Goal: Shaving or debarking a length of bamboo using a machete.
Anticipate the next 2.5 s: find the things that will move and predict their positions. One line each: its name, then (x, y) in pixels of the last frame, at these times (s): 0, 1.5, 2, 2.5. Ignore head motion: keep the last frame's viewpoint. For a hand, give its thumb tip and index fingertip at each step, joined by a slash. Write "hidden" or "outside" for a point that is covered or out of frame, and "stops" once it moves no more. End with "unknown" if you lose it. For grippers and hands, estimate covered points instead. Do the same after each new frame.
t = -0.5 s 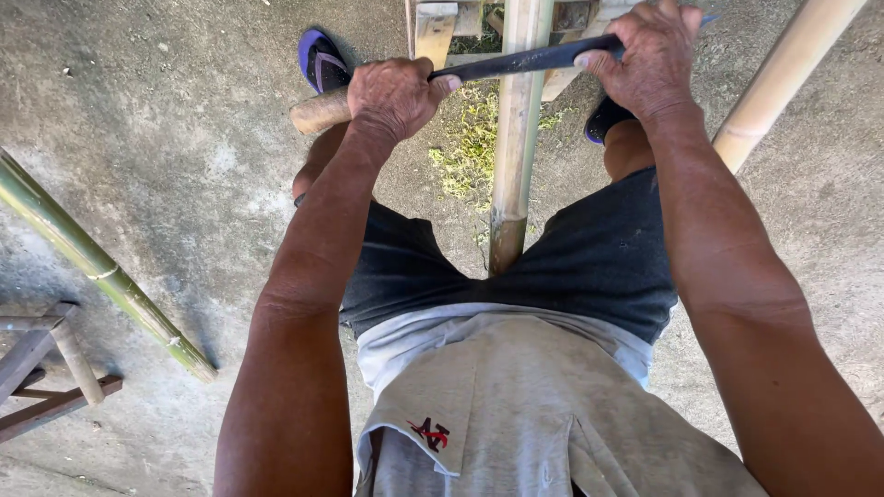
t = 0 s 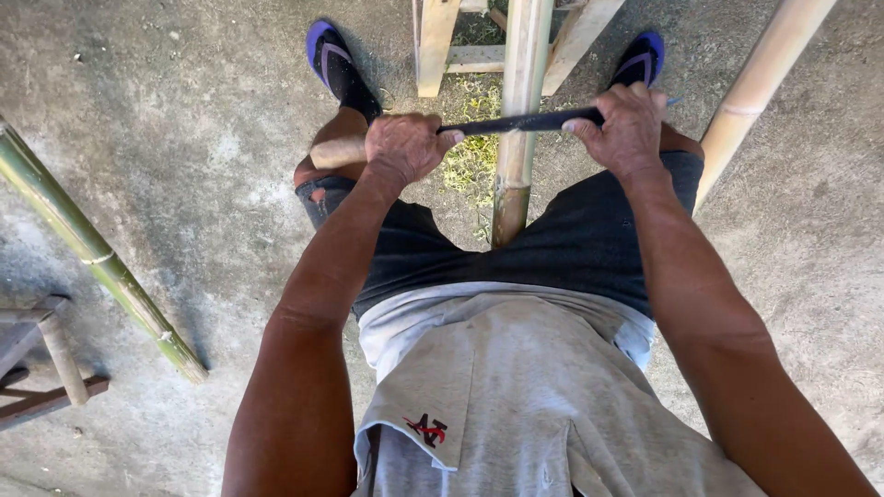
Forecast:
machete with wooden handle: (490, 127) outside outside outside
left hand: (463, 137)/(431, 144) outside outside outside

